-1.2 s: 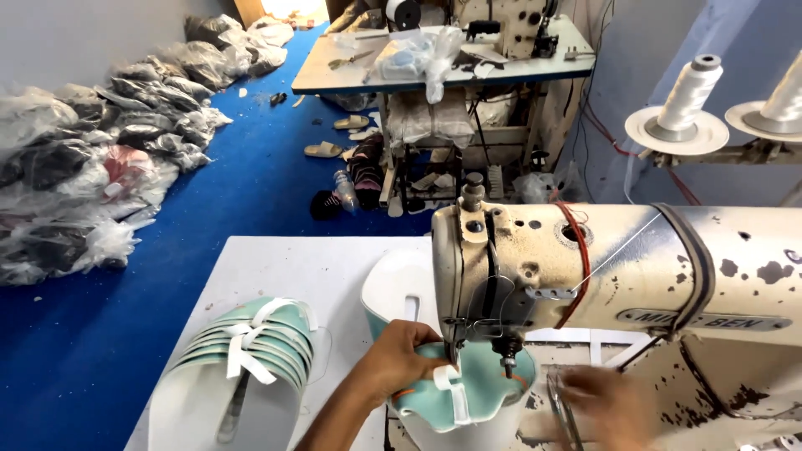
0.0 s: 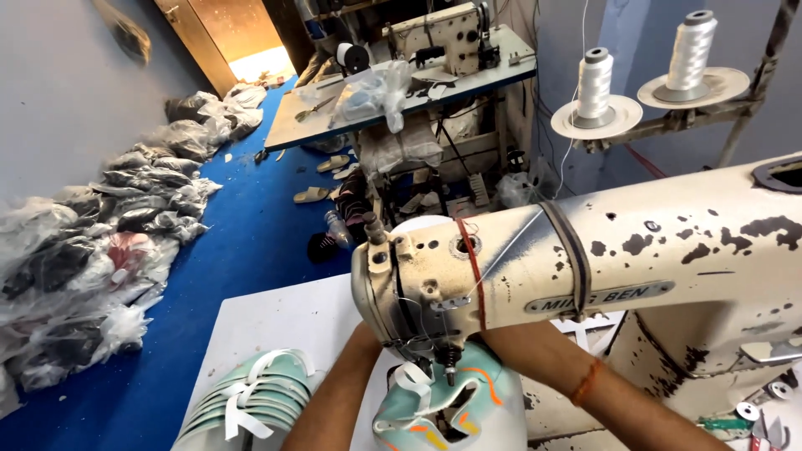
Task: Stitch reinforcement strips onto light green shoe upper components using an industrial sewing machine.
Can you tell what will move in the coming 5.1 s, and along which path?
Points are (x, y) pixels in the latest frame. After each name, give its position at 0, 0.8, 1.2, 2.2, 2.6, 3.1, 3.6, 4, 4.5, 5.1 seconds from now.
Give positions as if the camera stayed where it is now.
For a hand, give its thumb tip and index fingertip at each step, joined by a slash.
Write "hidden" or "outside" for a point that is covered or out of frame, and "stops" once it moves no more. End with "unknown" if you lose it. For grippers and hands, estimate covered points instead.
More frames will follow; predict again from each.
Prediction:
light green shoe upper with white strip: (445, 407) (445, 407) (437, 389) (439, 376) (439, 381) (438, 383) (437, 380) (442, 377) (432, 375) (427, 376)
light green shoe upper with white strip: (417, 225) (369, 266) stops
green-handled thread snips: hidden (539, 355) (559, 355) stops
left hand: (402, 257)/(385, 234) (365, 366)/(353, 345) (402, 441)/(410, 417) (444, 403)/(459, 406) (444, 409)/(451, 414) (438, 419)/(450, 422) (429, 419)/(444, 418) (432, 421)/(434, 428) (426, 385)/(434, 388) (426, 380)/(425, 360)
right hand: (479, 337)/(476, 327) (527, 348)/(536, 337) (468, 403)/(459, 389) (470, 431)/(462, 413) (463, 419)/(459, 422) (454, 416)/(451, 427) (460, 419)/(458, 434) (463, 423)/(461, 427) (480, 410)/(490, 408) (461, 403)/(449, 354)

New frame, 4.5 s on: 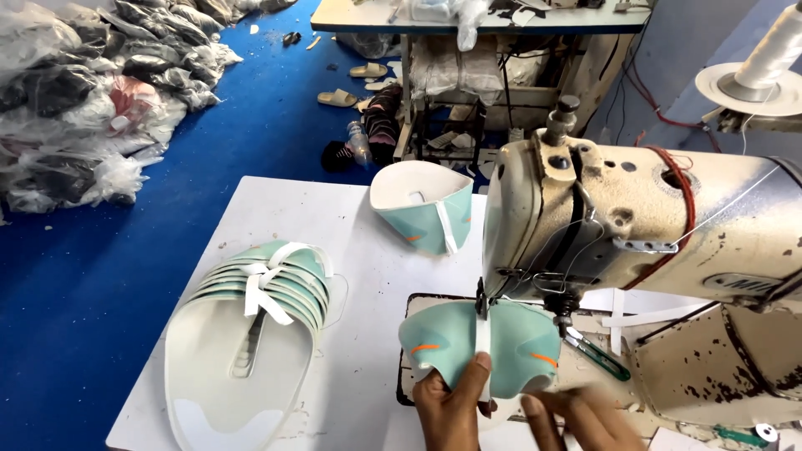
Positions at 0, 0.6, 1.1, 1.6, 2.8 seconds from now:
light green shoe upper with white strip: (480, 347) (475, 343) (473, 334) (466, 331) (466, 325)
left hand: (482, 358)/(486, 362) (483, 353)/(478, 330) (483, 336)/(487, 339) (486, 344)/(491, 351) (482, 341)/(477, 363)
right hand: (524, 397)/(531, 396) (513, 386)/(514, 332) (511, 374)/(511, 317) (520, 374)/(504, 343) (506, 359)/(504, 331)

